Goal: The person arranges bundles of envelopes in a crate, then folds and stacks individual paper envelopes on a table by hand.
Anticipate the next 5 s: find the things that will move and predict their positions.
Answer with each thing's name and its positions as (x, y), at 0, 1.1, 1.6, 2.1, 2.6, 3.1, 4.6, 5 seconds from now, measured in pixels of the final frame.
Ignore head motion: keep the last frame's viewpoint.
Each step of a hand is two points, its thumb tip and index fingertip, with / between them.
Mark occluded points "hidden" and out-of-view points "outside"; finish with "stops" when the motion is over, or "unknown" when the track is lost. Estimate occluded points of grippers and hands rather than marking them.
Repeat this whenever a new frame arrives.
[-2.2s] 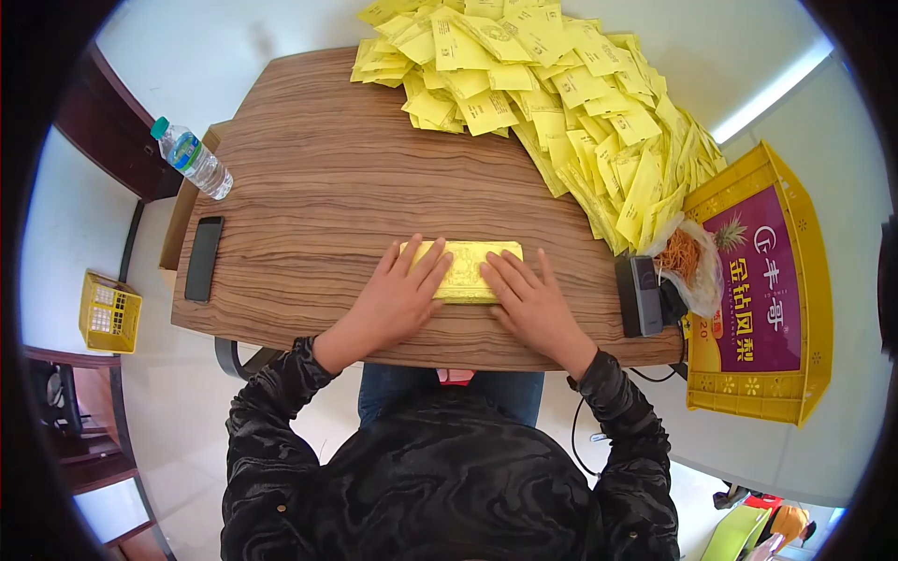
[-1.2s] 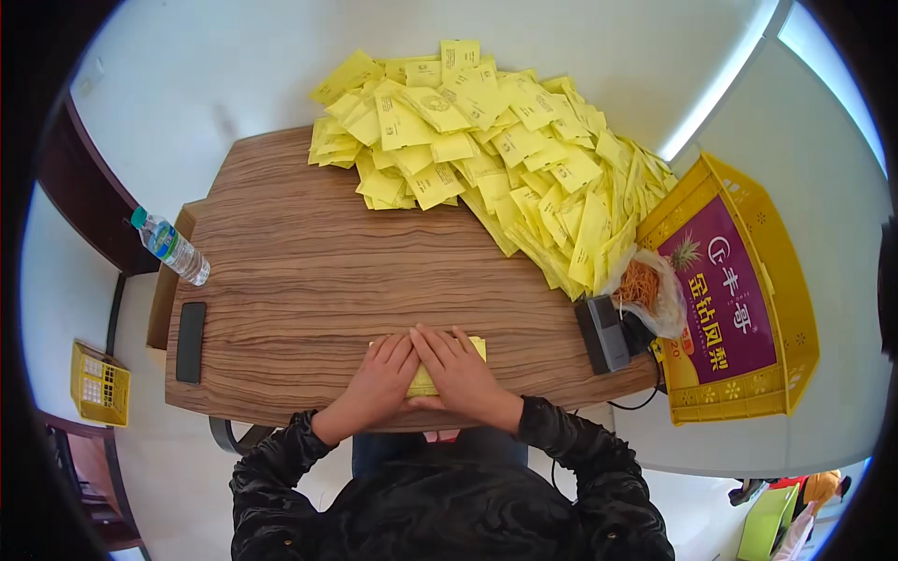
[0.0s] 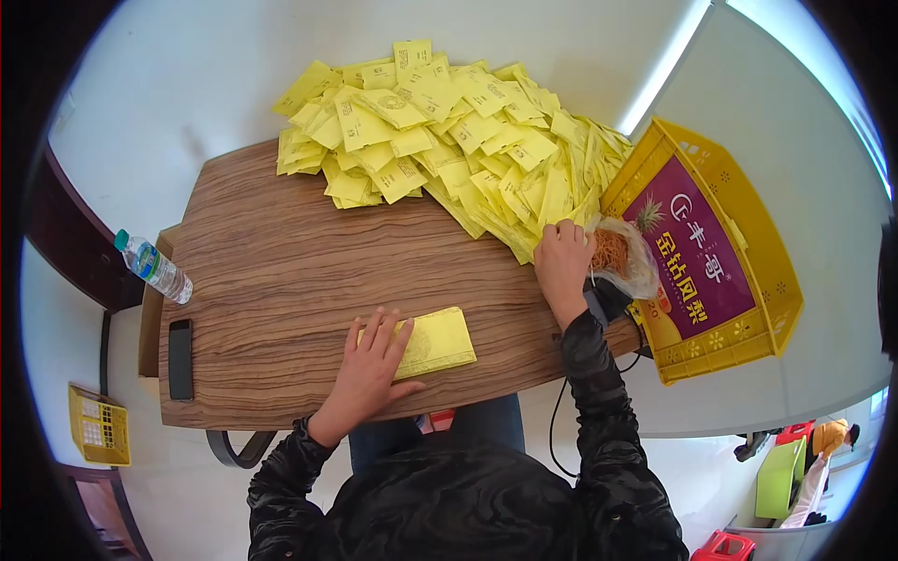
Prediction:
stack of yellow envelopes: (417, 346) (412, 348) (412, 348) (412, 348) (412, 348) (412, 348) (417, 354) (406, 317)
yellow paper envelope: (564, 233) (403, 243) (398, 253) (395, 253) (392, 255) (389, 255) (411, 343) hidden
left hand: (423, 379)/(410, 321) (407, 281)/(391, 233) (398, 285)/(371, 242) (400, 285)/(364, 237) (397, 288)/(362, 237) (399, 289)/(370, 244) (414, 383)/(407, 312) (405, 346)/(397, 275)
right hand: (547, 240)/(553, 229) (402, 268)/(397, 234) (385, 274)/(374, 241) (403, 274)/(402, 232) (403, 278)/(407, 230) (396, 282)/(394, 237) (427, 381)/(408, 319) (418, 346)/(406, 282)

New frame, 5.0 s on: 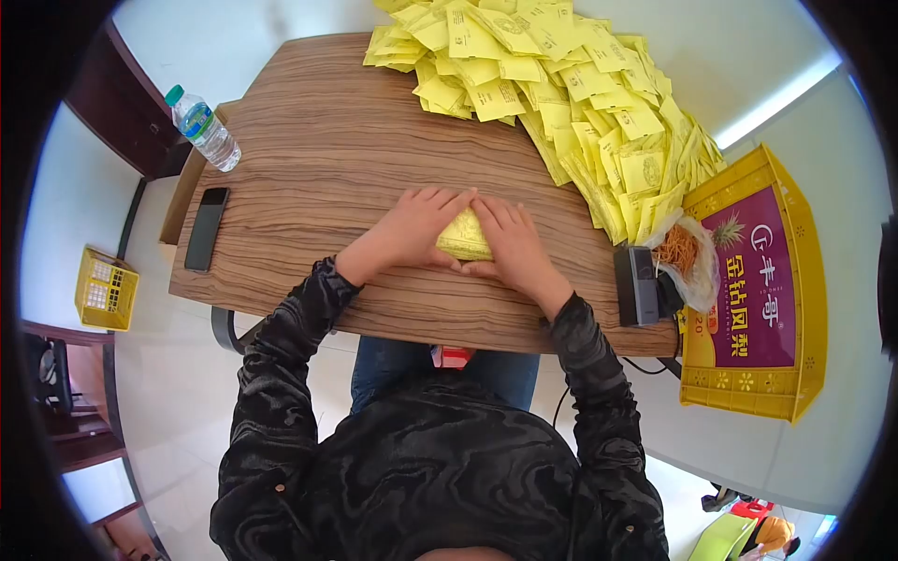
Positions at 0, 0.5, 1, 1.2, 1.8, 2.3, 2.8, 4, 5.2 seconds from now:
stack of yellow envelopes: (464, 240) (474, 227) (466, 234) (469, 234) (465, 239) (475, 249) (481, 249) (463, 230) (450, 250)
left hand: (455, 269)/(472, 193) (471, 270)/(471, 191) (472, 273)/(459, 205) (471, 273)/(459, 205) (443, 248)/(450, 204) (446, 257)/(457, 222) (447, 265)/(452, 232) (432, 233)/(416, 170) (440, 278)/(480, 221)
right hand: (469, 273)/(478, 203) (444, 279)/(444, 210) (468, 274)/(491, 210) (486, 273)/(512, 211) (484, 252)/(487, 206) (502, 265)/(511, 234) (512, 276)/(516, 237) (500, 241)/(533, 194) (569, 177)/(595, 144)

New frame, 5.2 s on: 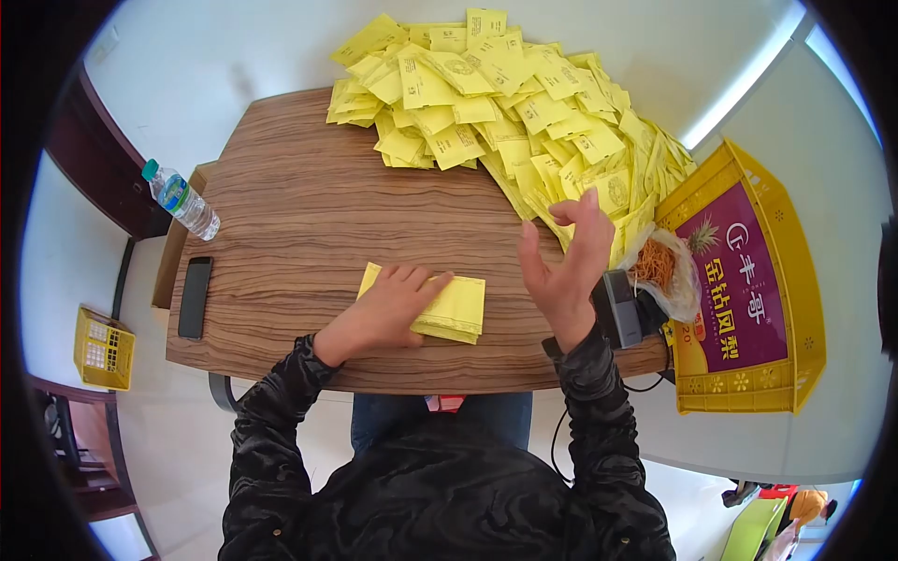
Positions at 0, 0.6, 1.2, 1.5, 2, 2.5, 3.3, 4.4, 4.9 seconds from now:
yellow paper envelope: hidden hidden hidden hidden (522, 162) (495, 141) (451, 212) (429, 217) (428, 228)
left hand: (418, 331)/(450, 273) (425, 337)/(452, 273) (425, 336)/(445, 268) (430, 335)/(443, 257) (372, 226)/(364, 201) (399, 249)/(400, 228) (377, 229)/(375, 213) (399, 250)/(380, 195) (399, 242)/(405, 212)
right hand: (524, 223)/(544, 187) (557, 238)/(571, 227) (562, 206)/(573, 196) (543, 214)/(551, 195) (506, 172)/(513, 163) (496, 143)/(502, 145) (454, 219)/(456, 197) (445, 243)/(463, 193) (455, 246)/(453, 207)

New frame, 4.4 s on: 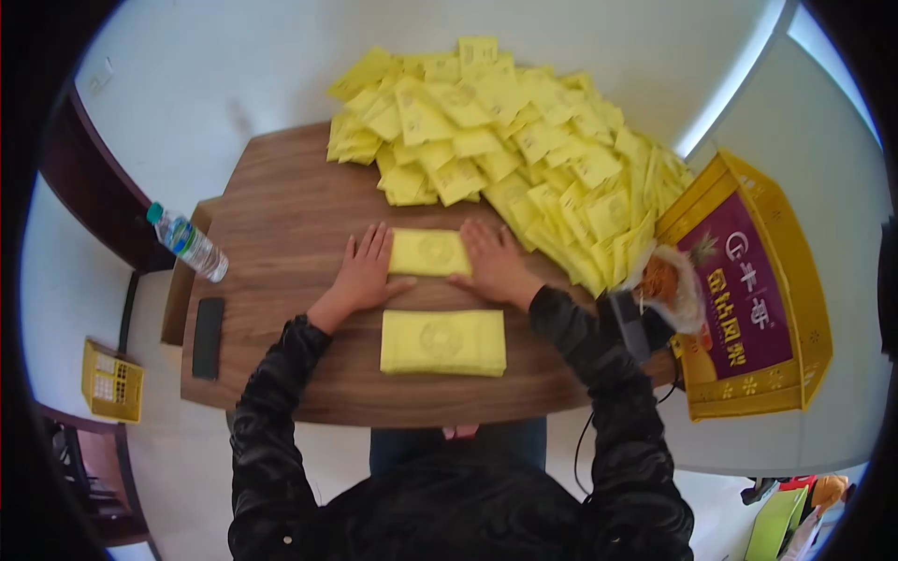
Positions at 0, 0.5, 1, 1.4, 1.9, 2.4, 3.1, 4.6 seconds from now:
yellow paper envelope: (436, 252) (436, 263) (447, 266) (449, 293) (448, 340) (448, 346) (445, 342) (440, 328)
left hand: (409, 286)/(386, 233) (409, 280)/(412, 249) (411, 256)/(408, 257) (405, 264)/(405, 272) (403, 345)/(409, 329) (411, 373)/(411, 345) (426, 379)/(428, 307) (384, 327)/(385, 315)
right hand: (454, 277)/(468, 227) (464, 280)/(459, 242) (484, 255)/(479, 249) (488, 275)/(484, 276) (500, 345)/(477, 334) (495, 377)/(476, 342) (470, 373)/(453, 306) (475, 314)/(468, 298)

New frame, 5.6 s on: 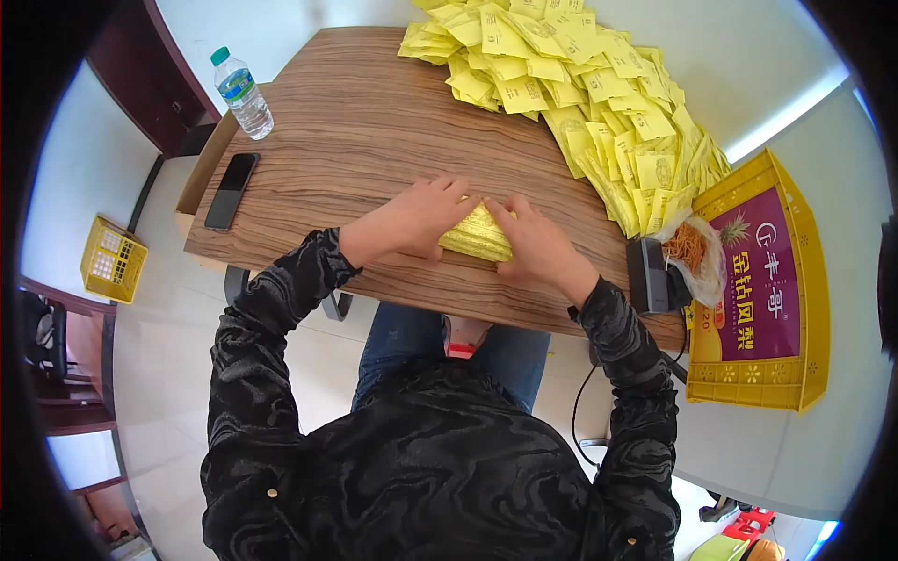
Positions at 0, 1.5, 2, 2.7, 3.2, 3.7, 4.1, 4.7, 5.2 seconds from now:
stack of yellow envelopes: (477, 230) (475, 229) (475, 233) (479, 232) (500, 185) (494, 181) (493, 175) (512, 194) (505, 194)
left hand: (434, 243)/(472, 201) (427, 246)/(474, 203) (437, 258)/(479, 196) (438, 242)/(479, 202) (454, 190)/(486, 162) (465, 187)/(473, 143) (466, 186)/(470, 128) (472, 209)/(479, 154) (466, 208)/(474, 157)
right hand: (509, 262)/(492, 200) (512, 260)/(496, 205) (504, 275)/(497, 200) (507, 266)/(493, 209) (528, 221)/(517, 169) (520, 213)/(520, 172) (524, 208)/(526, 171) (525, 233)/(548, 193) (525, 233)/(543, 194)

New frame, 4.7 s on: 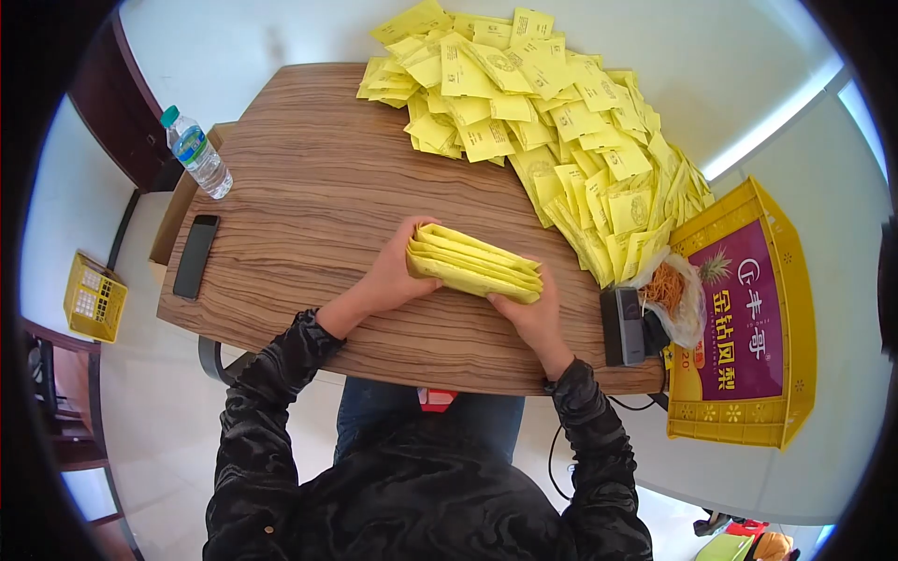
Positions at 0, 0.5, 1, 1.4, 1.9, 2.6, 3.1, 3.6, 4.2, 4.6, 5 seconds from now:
stack of yellow envelopes: (474, 264) (467, 263) (515, 243) (476, 259) (469, 276) (459, 277) (466, 277) (477, 270) (463, 270) (463, 265) (469, 272)
left hand: (433, 281)/(438, 222) (428, 278)/(433, 223) (464, 229)/(445, 152) (492, 275)/(489, 246) (451, 295)/(482, 260) (421, 275)/(467, 256) (444, 268)/(470, 259) (463, 280)/(478, 243) (423, 281)/(434, 249) (429, 270)/(439, 241) (425, 285)/(436, 252)
right hand: (491, 301)/(514, 255) (491, 301)/(508, 258) (530, 287)/(563, 246) (485, 321)/(486, 293) (503, 305)/(509, 252) (480, 310)/(495, 253) (489, 303)/(503, 254) (505, 295)/(536, 233) (492, 296)/(504, 245) (488, 288)/(505, 242) (496, 295)/(517, 243)

